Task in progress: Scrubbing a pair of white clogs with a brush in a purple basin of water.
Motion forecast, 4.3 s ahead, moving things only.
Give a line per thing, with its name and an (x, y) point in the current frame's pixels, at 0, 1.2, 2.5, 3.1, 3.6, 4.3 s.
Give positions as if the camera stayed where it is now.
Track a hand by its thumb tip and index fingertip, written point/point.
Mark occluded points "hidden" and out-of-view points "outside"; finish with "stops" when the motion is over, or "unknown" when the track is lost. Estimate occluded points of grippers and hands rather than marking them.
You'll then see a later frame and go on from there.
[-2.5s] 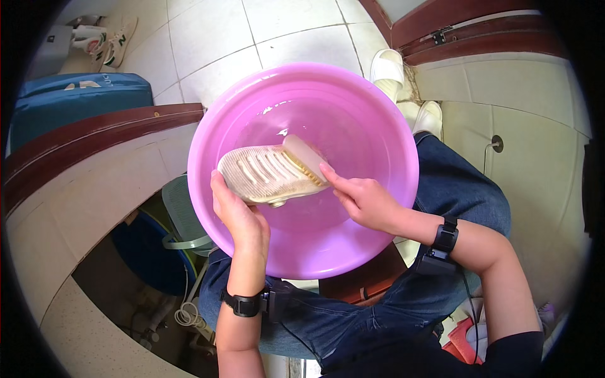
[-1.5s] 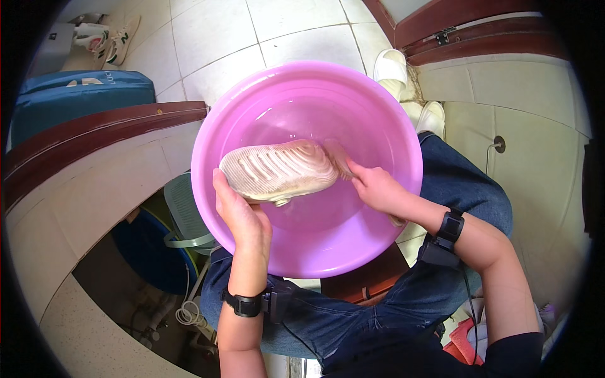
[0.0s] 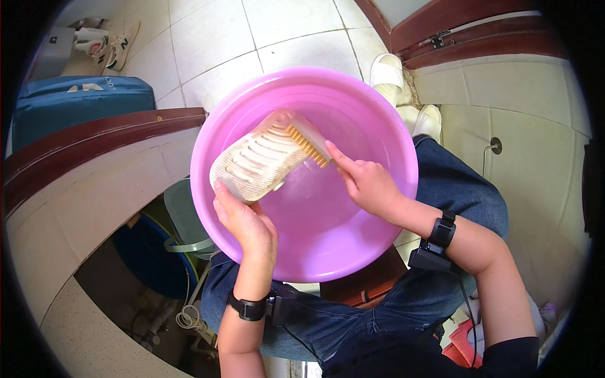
white clog with bear charm: (261, 159) (263, 158) (283, 167) (295, 178) (289, 175) (299, 184)
scrub brush with yellow bristles: (321, 151) (327, 151) (333, 152) (344, 150) (340, 159) (309, 167)
left hand: (212, 185)/(224, 172) (213, 183)/(225, 174) (218, 175)/(260, 163) (283, 178)/(290, 177) (263, 172)/(279, 168) (269, 176)/(288, 171)
right hand: (342, 174)/(328, 142) (344, 171)/(335, 141) (348, 170)/(338, 141) (355, 167)/(347, 139) (348, 174)/(340, 151) (345, 185)/(321, 157)

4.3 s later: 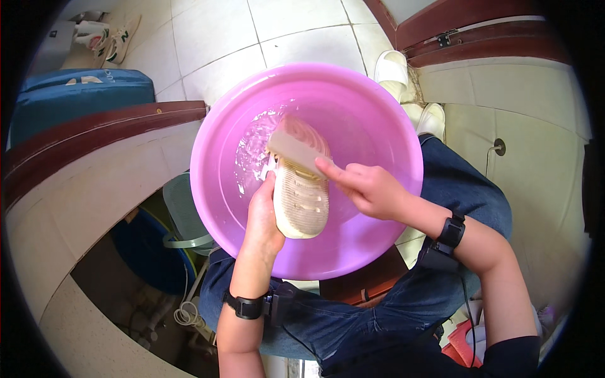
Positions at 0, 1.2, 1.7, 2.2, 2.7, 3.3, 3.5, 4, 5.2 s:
white clog with bear charm: (301, 180) (303, 172) (303, 179) (303, 180) (304, 180) (303, 178) (303, 177) (298, 174) (293, 199)
scrub brush with yellow bristles: (312, 163) (352, 152) (339, 151) (325, 153) (324, 152) (334, 149) (352, 148) (331, 147) (313, 174)
right hand: (348, 182)/(325, 152) (355, 163)/(350, 137) (350, 165)/(340, 137) (346, 173)/(328, 145) (347, 171)/(330, 142) (353, 166)/(338, 138) (362, 163)/(352, 135) (349, 161)/(341, 132) (335, 190)/(315, 164)

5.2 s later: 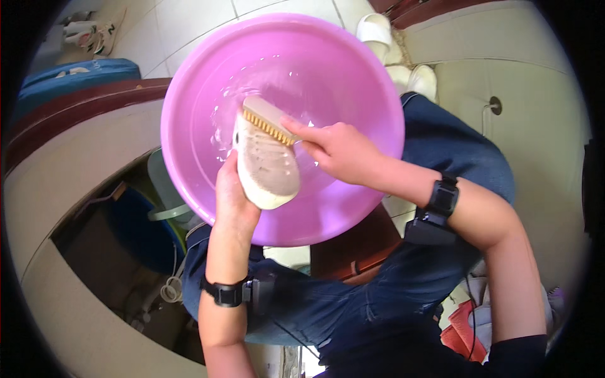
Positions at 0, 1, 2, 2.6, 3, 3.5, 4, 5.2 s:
white clog with bear charm: (265, 157) (267, 160) (257, 154) (259, 155) (261, 158) (244, 156) (256, 159) (268, 162)
scrub brush with yellow bristles: (282, 128) (282, 122) (298, 115) (265, 166) (278, 137) (311, 131) (302, 130) (302, 132)
left hand: (240, 146)/(261, 134) (238, 151)/(259, 140) (229, 159)/(248, 149) (229, 168)/(250, 156) (233, 166)/(253, 154) (218, 165)/(245, 151) (247, 165)/(261, 155) (248, 165)/(269, 157)
right hand: (307, 144)/(283, 117) (304, 139)/(284, 116) (316, 135)/(303, 104) (309, 174)/(273, 151) (316, 149)/(283, 124) (330, 141)/(313, 118) (328, 143)/(302, 122) (330, 145)/(306, 128)

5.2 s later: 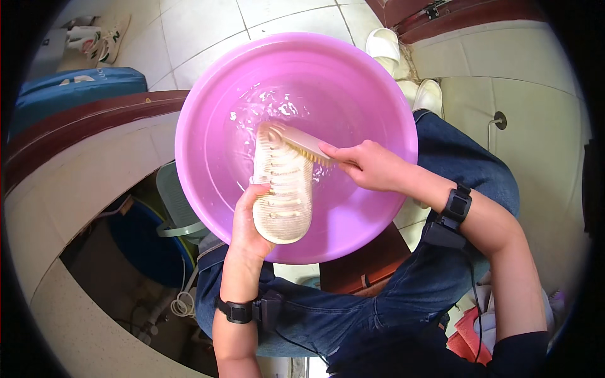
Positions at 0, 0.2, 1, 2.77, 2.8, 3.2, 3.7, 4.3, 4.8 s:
white clog with bear charm: (283, 182) (283, 182) (286, 182) (273, 181) (274, 179) (276, 179) (256, 170) (265, 176) (279, 176)
scrub brush with yellow bristles: (316, 151) (319, 155) (324, 149) (293, 176) (294, 168) (312, 138) (332, 130) (291, 173) (302, 139)
left hand: (264, 185)/(283, 176) (267, 185)/(282, 177) (270, 186)/(286, 175) (244, 178)/(274, 167) (245, 177)/(274, 167) (250, 177)/(279, 164) (227, 175)/(254, 161) (236, 177)/(263, 162) (251, 176)/(278, 167)
right hand: (344, 165)/(320, 148) (346, 170)/(322, 151) (345, 159)/(324, 143) (331, 183)/(301, 159) (330, 183)/(301, 160) (336, 158)/(314, 132) (348, 150)/(335, 121) (335, 180)/(305, 154) (338, 162)/(310, 137)

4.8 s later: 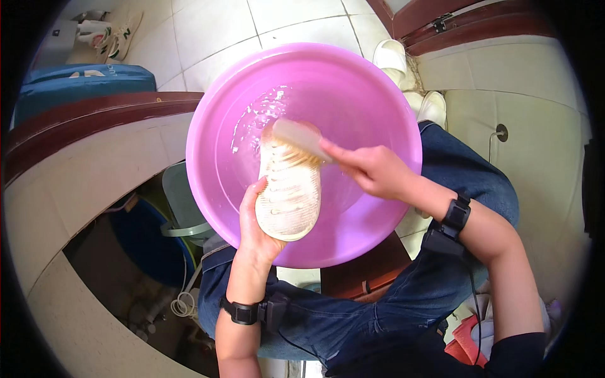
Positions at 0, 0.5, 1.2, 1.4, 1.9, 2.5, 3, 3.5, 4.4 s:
white clog with bear charm: (289, 180) (301, 186) (292, 179) (283, 177) (306, 188) (307, 193) (288, 176) (280, 167) (288, 153)
scrub brush with yellow bristles: (314, 146) (318, 159) (356, 143) (352, 144) (328, 143) (336, 139) (340, 140) (328, 144) (322, 130)
left hand: (262, 179)/(288, 171) (277, 183)/(300, 177) (273, 185)/(290, 176) (269, 183)/(283, 175) (285, 190)/(302, 186) (290, 197)/(306, 194) (278, 174)/(290, 169) (305, 205)/(282, 194) (295, 208)/(287, 181)
right hand: (347, 169)/(322, 144) (348, 171)/(320, 148) (366, 158)/(355, 137) (364, 155)/(353, 136) (344, 158)/(326, 132) (349, 153)/(332, 129) (354, 152)/(340, 129) (348, 161)/(332, 139) (357, 164)/(329, 135)

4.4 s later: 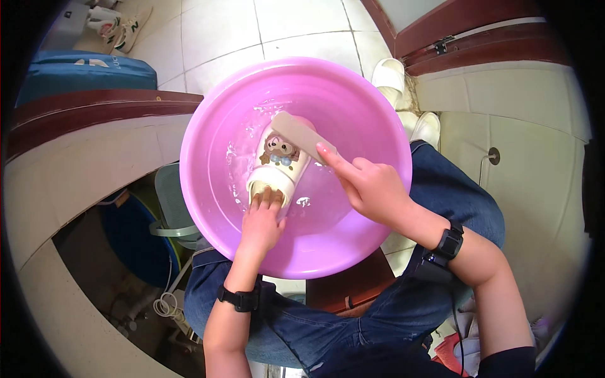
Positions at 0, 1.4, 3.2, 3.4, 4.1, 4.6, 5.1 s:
white clog with bear charm: (280, 164) (292, 176) (286, 185) (282, 189) (271, 179) (266, 172) (288, 166)
scrub brush with yellow bristles: (314, 146) (322, 147) (320, 142) (321, 139) (331, 131) (331, 138) (335, 177)
left hand: (282, 219)/(277, 192) (290, 182)/(299, 183) (268, 191)/(277, 184) (247, 183)/(262, 176) (241, 185)/(271, 172) (238, 180)/(267, 164) (266, 177)/(273, 168)
right hand: (346, 180)/(320, 150) (343, 166)/(331, 137) (336, 164)/(328, 134) (336, 161)/(329, 131) (340, 151)/(338, 119) (345, 156)/(338, 129) (348, 183)/(336, 165)

